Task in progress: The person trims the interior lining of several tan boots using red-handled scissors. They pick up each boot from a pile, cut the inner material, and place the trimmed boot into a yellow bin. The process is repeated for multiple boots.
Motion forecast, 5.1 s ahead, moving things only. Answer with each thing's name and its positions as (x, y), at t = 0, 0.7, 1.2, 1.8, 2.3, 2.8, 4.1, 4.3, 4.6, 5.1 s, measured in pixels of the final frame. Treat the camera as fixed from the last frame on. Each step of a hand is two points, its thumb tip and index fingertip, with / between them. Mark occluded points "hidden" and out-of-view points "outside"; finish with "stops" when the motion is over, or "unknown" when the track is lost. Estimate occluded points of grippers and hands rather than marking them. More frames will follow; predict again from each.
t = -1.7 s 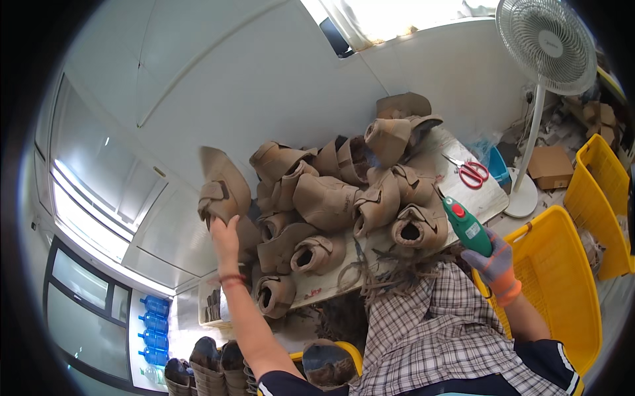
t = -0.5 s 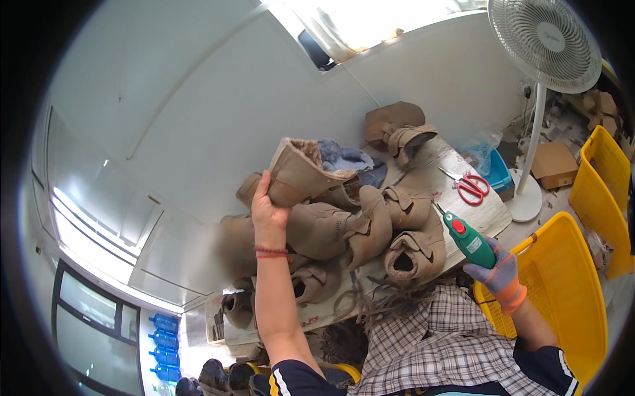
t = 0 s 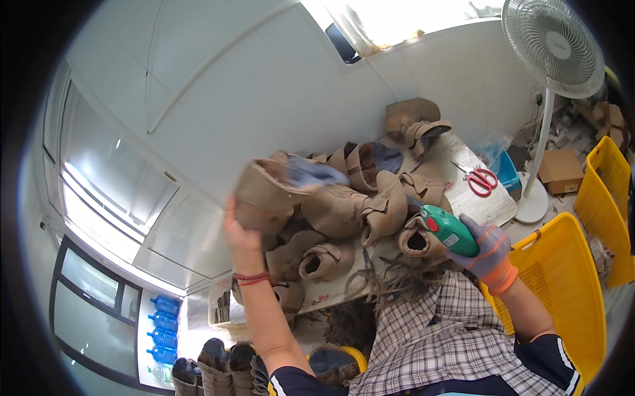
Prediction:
green electric cutter: (449, 230) (479, 227) (484, 227) (481, 232) (488, 239) (498, 255) (431, 299) (436, 296) (446, 298) (447, 273)
tan fur-lined boot: (276, 190) (286, 174) (250, 185) stops
tan fur-lined boot: (342, 162) (342, 162) (342, 162) (347, 149) (320, 175) (373, 347) (319, 319) (330, 314) (311, 313) (361, 255)
tan fur-lined boot: (373, 164) (373, 164) (373, 164) (361, 125) (341, 136) (399, 299) (424, 317) stops
left hand: (227, 197)/(240, 188) (253, 151)/(239, 148) (366, 158)/(341, 135) (327, 121)/(324, 123) (288, 129)/(286, 131) (350, 300)/(351, 291) (280, 327)/(285, 314) (290, 319)/(298, 306) (324, 328)/(316, 309) (356, 275)/(346, 255)
right hand: (451, 253)/(465, 216) (476, 251)/(489, 217) (480, 251)/(491, 215) (477, 255)/(490, 219) (483, 263)/(498, 228) (488, 280)/(507, 246) (440, 311)/(443, 280) (446, 306)/(449, 277) (449, 314)/(459, 282) (445, 297)/(461, 262)

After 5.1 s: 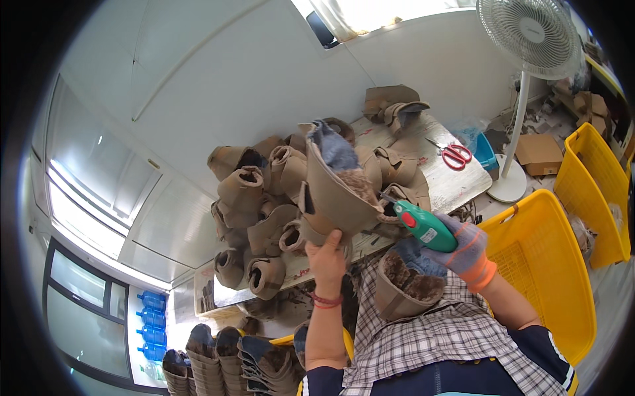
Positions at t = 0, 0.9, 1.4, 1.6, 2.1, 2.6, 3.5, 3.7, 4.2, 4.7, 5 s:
green electric cutter: (425, 227) (423, 207) (464, 196) (479, 201) (471, 220) (419, 255) (415, 270) (416, 269) (420, 267) (420, 275) (414, 280)
tan fur-lined boot: (335, 190) (355, 196) (325, 137) (375, 130) stops
tan fur-lined boot: (410, 283) (410, 283) (410, 283) (410, 283) (402, 278) (335, 277) (341, 276) (336, 279) (339, 280) stops
left hand: (336, 232)/(326, 213) (373, 243)/(372, 229) (322, 167)/(307, 152) (342, 260)/(341, 261) (369, 295)/(376, 286) (298, 293)/(307, 280) (303, 292)/(310, 279) (300, 295)/(306, 281) (301, 295)/(308, 283) (306, 295)/(314, 283) (306, 297)/(313, 283)
right hand: (424, 251)/(437, 215) (420, 240)/(431, 205) (457, 221)/(466, 204) (473, 226)/(480, 213) (465, 244)/(473, 227) (427, 268)/(428, 237) (426, 280)/(422, 252) (428, 279)/(423, 251) (430, 277)/(427, 250) (431, 285)/(426, 256) (427, 288)/(420, 261)

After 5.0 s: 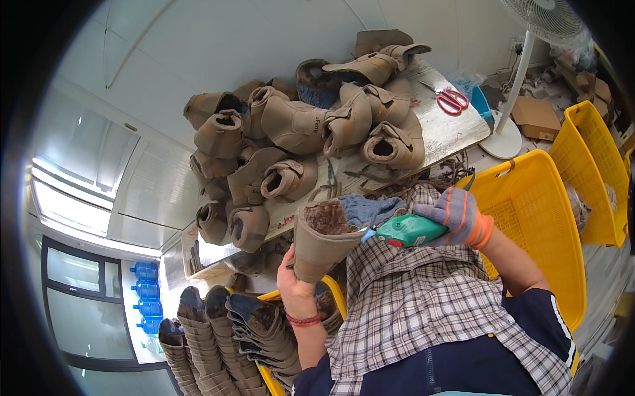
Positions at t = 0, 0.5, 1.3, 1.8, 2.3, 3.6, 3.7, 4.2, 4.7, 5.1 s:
green electric cutter: (410, 231) (397, 242) (386, 218) (393, 206) (422, 182) (496, 170) (488, 167) (481, 135) (526, 230) (494, 236)
tan fur-lined boot: (330, 232) (305, 220) (292, 204) (314, 199) (341, 200) (352, 91) stops
left hand: (292, 249)/(298, 234) (270, 268)/(273, 242) (332, 247)/(322, 235) (355, 237)/(359, 223) (357, 248)/(360, 233) (272, 108)/(272, 109) (272, 104)/(272, 103) (310, 152)/(317, 140) (354, 232)/(358, 229) (372, 241)/(374, 235)
right hand: (424, 240)/(417, 209) (413, 258)/(407, 219) (391, 248)/(394, 201) (398, 240)/(404, 193) (421, 212)/(432, 169) (482, 147)/(484, 148) (475, 144)/(477, 144) (485, 139)/(485, 127) (533, 213)/(531, 215) (501, 221)/(498, 223)

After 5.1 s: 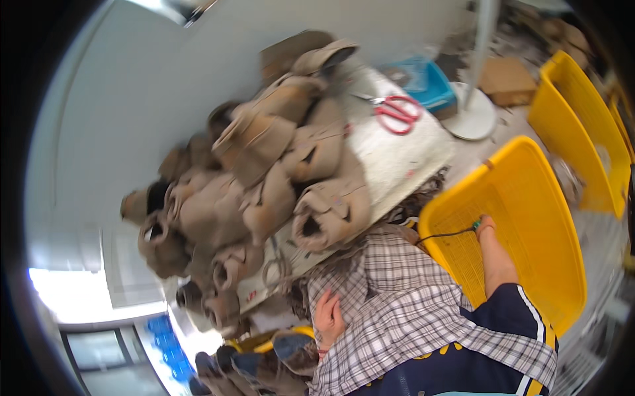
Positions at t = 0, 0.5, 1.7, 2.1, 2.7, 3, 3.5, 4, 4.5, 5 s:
green electric cutter: (478, 225) (476, 213) hidden (466, 232) stops
red-handled scissors: (389, 110) (389, 110) (389, 110) (389, 110) (389, 110) (389, 110) (389, 110) (409, 131) (446, 183) (364, 300)
tan fur-lined boot: (331, 210) (331, 210) (331, 210) (331, 210) (331, 210) (331, 210) (331, 210) (331, 210) (313, 231) (327, 301)
left hand: (336, 302)/(336, 296) (289, 290)/(271, 287) (343, 291)/(315, 274) (321, 259)/(311, 253) (365, 252)/(366, 236) (335, 255)/(333, 249) (322, 293)/(326, 294) (342, 249)/(333, 237) (250, 251)/(266, 240) (297, 321)/(308, 314)
right hand: (483, 212)/(479, 215) (482, 199)/(478, 200) (378, 236)/(370, 225) (356, 282)/(347, 281) (395, 254)/(387, 242) (435, 234)/(433, 225) (425, 122)/(424, 111) (426, 133)/(423, 121) (445, 194)/(457, 183) (378, 306)/(380, 291)

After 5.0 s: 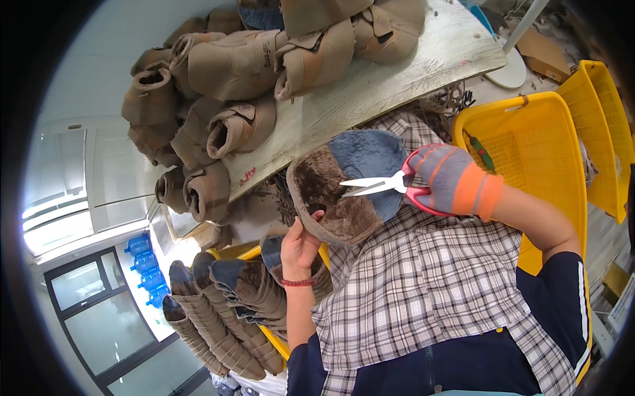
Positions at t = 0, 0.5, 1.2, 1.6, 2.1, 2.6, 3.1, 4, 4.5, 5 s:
red-handled scissors: (400, 181) (415, 186) (373, 190) (403, 158) (426, 145) (423, 135) (318, 161) (309, 154) (368, 161) (399, 149)
tan fur-lined boot: (344, 186) (351, 190) (349, 185) (353, 177) (318, 215) (318, 215) (318, 215) (318, 215) (332, 201) (338, 194)
tan fur-lined boot: (241, 127) (241, 127) (241, 127) (241, 127) (241, 127) (216, 155) (280, 166) (291, 161) (334, 152) (387, 174)
left hand: (295, 219)/(310, 210) (305, 227)/(313, 215) (310, 222)/(317, 209) (305, 217)/(316, 203) (241, 172)/(225, 163) (187, 173)/(185, 168) (228, 218)/(235, 199) (240, 207)/(249, 188) (291, 197)/(292, 167) (315, 189)/(326, 179)
right hand: (415, 192)/(417, 174) (427, 192)/(430, 176) (386, 191)/(391, 175) (417, 170)/(415, 143) (416, 167)/(431, 140) (421, 155)/(426, 128) (332, 169)/(330, 147) (328, 149)/(327, 137) (342, 205)/(342, 146) (376, 181)/(374, 157)

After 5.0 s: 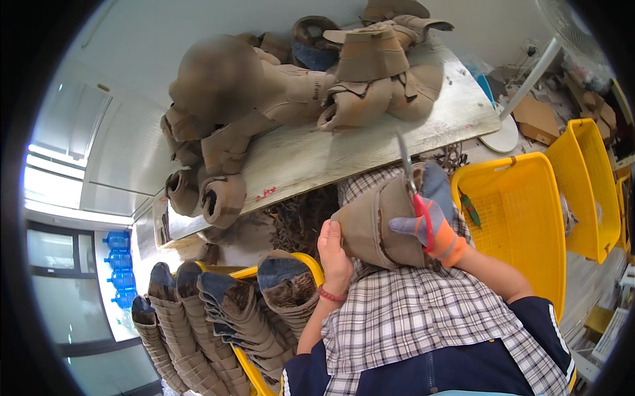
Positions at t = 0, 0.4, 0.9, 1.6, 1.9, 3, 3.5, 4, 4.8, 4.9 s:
red-handled scissors: (417, 199) (431, 211) (441, 204) (357, 194) (344, 197) (432, 197) (441, 204) (409, 204) (436, 228) (435, 228)
tan fur-lined boot: (360, 229) (370, 231) (366, 231) (389, 245) (389, 245) hidden hidden hidden hidden hidden
tan fur-lined boot: (402, 220) (413, 218) (407, 218) (439, 184) stops
tan fur-lined boot: (223, 200) (223, 200) (216, 218) (320, 194) (320, 196) (385, 199) (387, 206) (383, 201) (389, 209) (388, 209)
left hand: (334, 222)/(345, 216) (268, 222)/(250, 218) (194, 251)/(188, 238) (266, 233)/(277, 214) (267, 235)/(277, 216) (395, 235)/(385, 227) (379, 217)/(375, 208) (396, 209)/(386, 209) (387, 200)/(394, 198) (387, 203)/(395, 200)
right hand: (394, 223)/(394, 203) (421, 219)/(415, 211) (427, 229)/(433, 200) (369, 200)/(375, 185) (363, 197)/(366, 187) (423, 217)/(439, 188) (437, 219)/(445, 202) (410, 222)/(426, 202) (423, 244)/(432, 236) (423, 246)/(432, 238)

